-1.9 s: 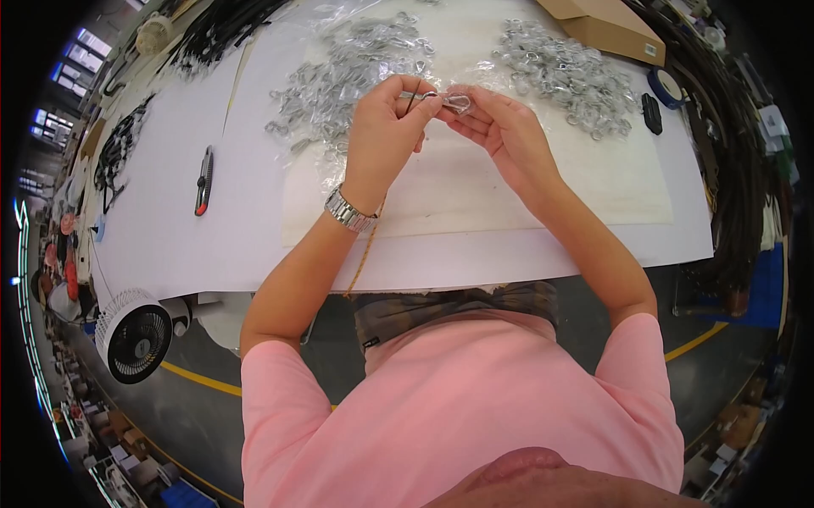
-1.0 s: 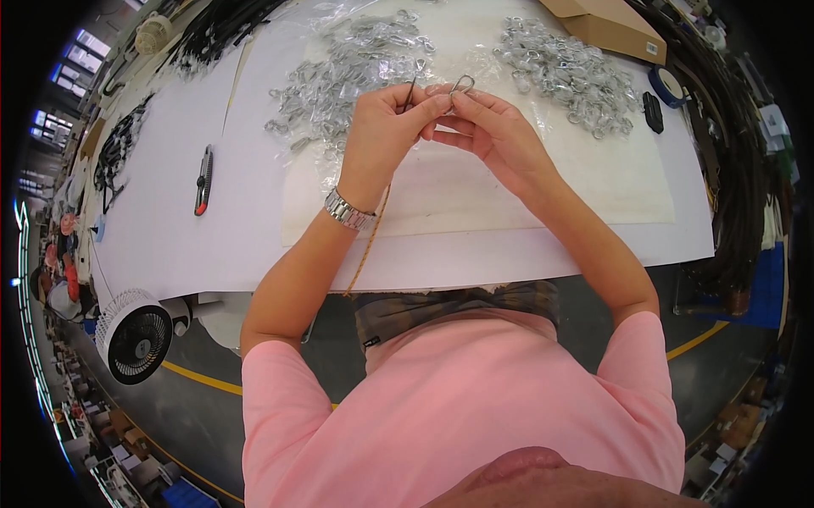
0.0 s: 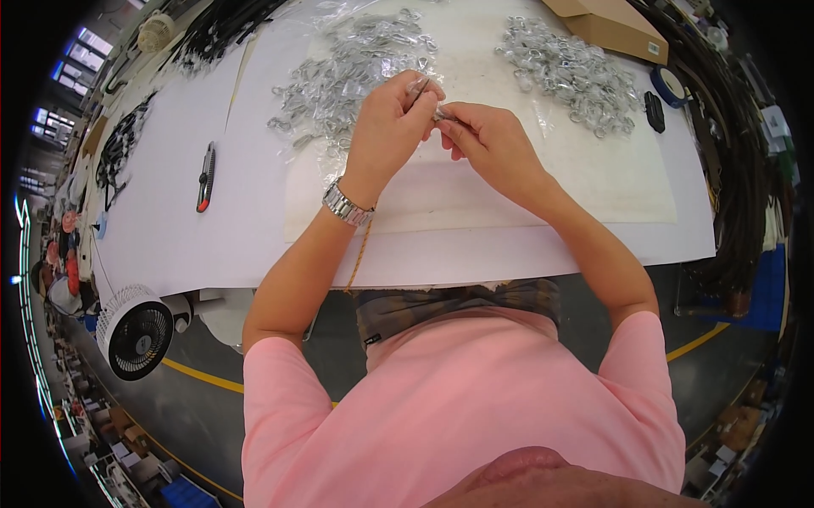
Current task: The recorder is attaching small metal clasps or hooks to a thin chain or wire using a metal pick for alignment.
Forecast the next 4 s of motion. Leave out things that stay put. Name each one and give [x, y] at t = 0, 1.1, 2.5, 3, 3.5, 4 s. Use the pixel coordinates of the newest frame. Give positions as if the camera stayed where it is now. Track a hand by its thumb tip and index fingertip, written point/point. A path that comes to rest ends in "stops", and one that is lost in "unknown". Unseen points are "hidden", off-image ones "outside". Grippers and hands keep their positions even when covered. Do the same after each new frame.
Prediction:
thin metal pick with yellow cord: [412, 98] [434, 98] [429, 95] [383, 65] [393, 86] [400, 92]
silver swivel snap hook: [440, 114] [448, 94] [474, 87] hidden hidden hidden
silver swivel snap hook: hidden hidden hidden [431, 95] [427, 77] [438, 91]
small clear plastic sleeve: hidden hidden hidden hidden [429, 79] [443, 89]
left hand: [439, 94]/[440, 97] [431, 108]/[451, 106] [434, 97]/[447, 91] [392, 64]/[409, 69] [413, 75]/[406, 60] [433, 93]/[430, 102]
right hand: [444, 122]/[442, 128] [464, 102]/[461, 118] [468, 99]/[454, 108] [437, 93]/[440, 79] [446, 81]/[446, 87] [450, 78]/[447, 84]

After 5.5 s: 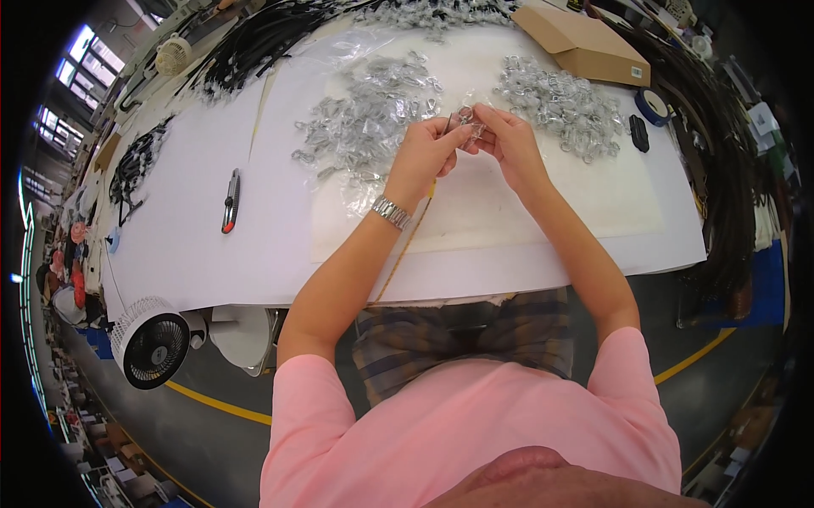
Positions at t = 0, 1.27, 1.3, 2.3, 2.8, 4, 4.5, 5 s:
thin metal pick with yellow cord: [446, 126] [434, 131] [434, 132] [430, 121] hidden [441, 125] [424, 110] [406, 97]
silver swivel snap hook: [467, 118] [466, 128] [466, 128] [460, 148] [450, 132] [476, 113] hidden hidden
small clear plastic sleeve: [474, 123] [476, 121] [475, 121] [444, 118] [426, 103] hidden hidden hidden
left hand: [468, 125]/[470, 136] [459, 125]/[461, 126] [460, 127]/[462, 128] [456, 118]/[454, 129] [430, 111]/[436, 111] [444, 128]/[453, 130] outside [414, 103]/[426, 111]
right hand: [480, 108]/[465, 114] [493, 106]/[473, 116] [491, 107]/[471, 118] [461, 131]/[443, 131] [460, 137]/[454, 149] [477, 118]/[464, 128] [485, 104]/[475, 107] [450, 148]/[459, 146]

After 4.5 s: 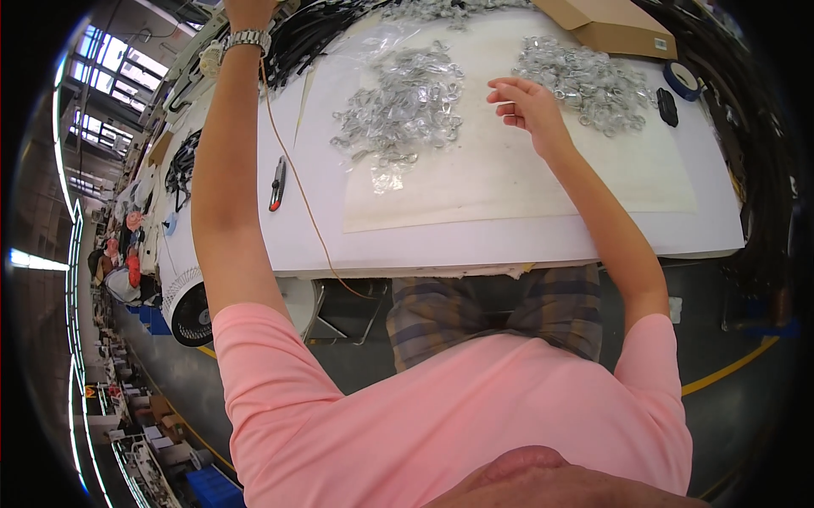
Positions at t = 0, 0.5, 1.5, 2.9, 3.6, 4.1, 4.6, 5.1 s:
thin metal pick with yellow cord: [443, 95] [426, 84] [464, 107] [467, 112] [442, 105] [439, 105] [449, 110] [441, 109]
silver swivel snap hook: hidden [466, 124] [482, 132] [493, 116] [472, 118] [470, 113] [480, 115] [479, 115]
small clear plastic sleeve: hidden hidden [493, 139] [487, 109] [496, 106] stops
left hand: outside [433, 89]/[446, 96] [476, 113]/[466, 134] [489, 124]/[492, 137] [471, 110]/[477, 118] [462, 110]/[469, 109] [470, 113]/[470, 114] [468, 114]/[465, 120]
right hand: [500, 84]/[494, 89] [476, 129]/[485, 127] [483, 124]/[479, 130] [499, 94]/[480, 102] [510, 89]/[496, 98] [508, 90]/[493, 100] [506, 95]/[488, 101] [513, 95]/[492, 99]

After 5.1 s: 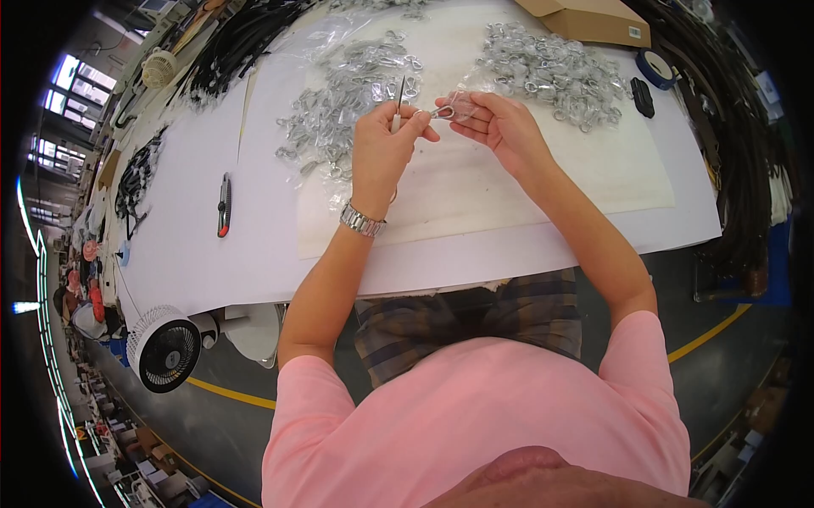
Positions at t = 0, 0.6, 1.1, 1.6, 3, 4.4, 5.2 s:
thin metal pick with yellow cord: [398, 109] [412, 111] [399, 105] [352, 98] [442, 110] [391, 93] [389, 94]
silver swivel snap hook: [441, 113] [448, 108] [440, 137] [436, 119] [449, 117] hidden hidden
silver swivel snap hook: hidden hidden hidden hidden hidden [460, 105] [428, 111]
small clear plastic sleeve: [460, 103] [437, 112] [420, 113] [384, 101] hidden hidden hidden
left hand: [429, 113]/[426, 120] [438, 111]/[435, 127] [431, 114]/[433, 118] [379, 92]/[394, 94] [439, 122]/[452, 125] [399, 100]/[407, 103] [409, 92]/[413, 109]
right hand: [479, 89]/[455, 94] [453, 100]/[434, 107] [441, 117]/[427, 140] [445, 126]/[438, 131] [453, 119]/[462, 112] [463, 101]/[463, 94] [447, 99]/[442, 105]

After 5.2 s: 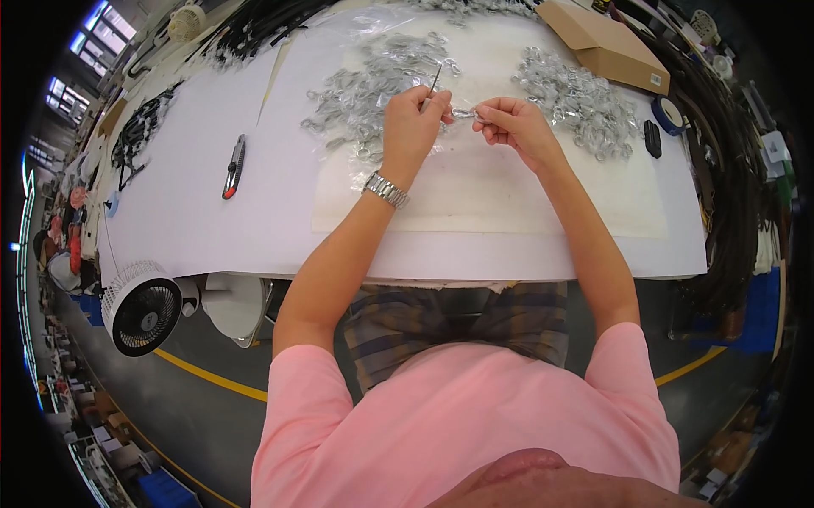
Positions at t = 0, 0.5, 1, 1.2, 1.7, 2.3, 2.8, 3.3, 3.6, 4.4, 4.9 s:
thin metal pick with yellow cord: [431, 89] [447, 106] [443, 104] [447, 107] [448, 107] [422, 93] [441, 102] [439, 101] [435, 92] [442, 98] [457, 99]
silver swivel snap hook: [464, 113] [485, 119] [483, 102] [485, 105] [479, 115] [470, 102] [475, 108] [472, 105] [472, 109] [462, 125] [462, 112]
small clear plastic sleeve: [467, 113] [490, 115] [488, 95] [500, 83] [483, 102] [490, 103] [482, 105] [465, 100] [459, 101] [449, 107] hidden
left hand: [452, 92]/[450, 108] [474, 116]/[474, 127] [472, 109]/[480, 120] [477, 114]/[485, 124] [476, 117]/[481, 125] [462, 97]/[463, 98] [468, 107]/[460, 96] [471, 107]/[470, 97] [464, 100]/[469, 102] [466, 112]/[461, 114] [448, 105]/[460, 103]
right hand: [484, 106]/[476, 111] [489, 100]/[485, 104] [496, 90]/[489, 96] [512, 80]/[501, 82] [499, 92]/[477, 98] [506, 88]/[487, 96] [501, 95]/[479, 97] [486, 98]/[461, 103] [482, 94]/[461, 107] [464, 128]/[457, 136] [476, 116]/[471, 132]

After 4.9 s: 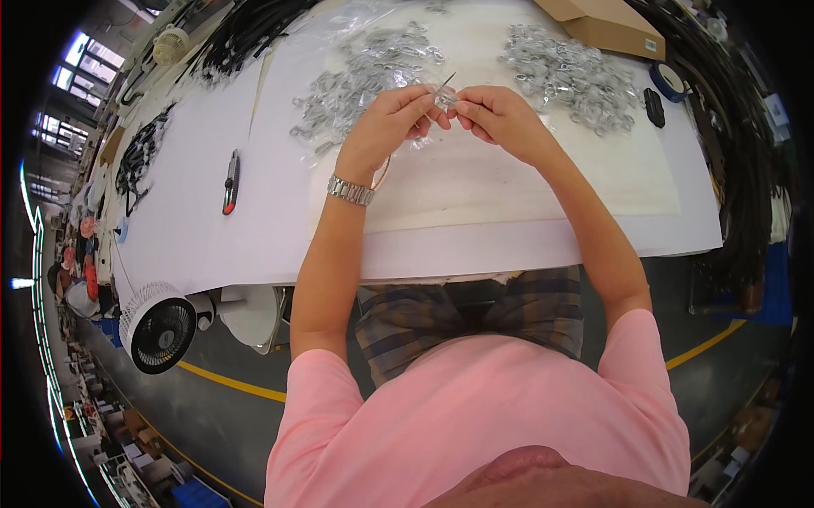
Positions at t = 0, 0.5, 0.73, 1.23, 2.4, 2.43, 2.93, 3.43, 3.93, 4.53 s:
thin metal pick with yellow cord: [440, 88] [454, 95] [441, 96] [401, 68] [418, 93] [416, 92] [438, 103] [453, 104] [437, 99] [435, 106]
silver swivel snap hook: hidden hidden hidden hidden [457, 103] [456, 102] [468, 128] [470, 132] [457, 98] [463, 122]
small clear plastic sleeve: hidden hidden hidden hidden [465, 103] [464, 103] [481, 137] [485, 150] [468, 110] [467, 103]
left hand: [430, 96]/[444, 91] [448, 106]/[454, 88] [445, 95]/[447, 84] [410, 72]/[424, 80] [442, 93]/[442, 114] [443, 95]/[442, 115] [459, 115]/[446, 135] [461, 107]/[453, 106] [461, 104]/[466, 120] [463, 127]/[461, 131]
right hand: [462, 103]/[458, 120] [462, 101]/[460, 119] [470, 89]/[459, 100] [446, 54]/[451, 45] [476, 88]/[467, 99] [472, 89]/[464, 99] [475, 117]/[471, 129] [463, 128]/[463, 138] [469, 75]/[442, 88] [476, 89]/[462, 95]

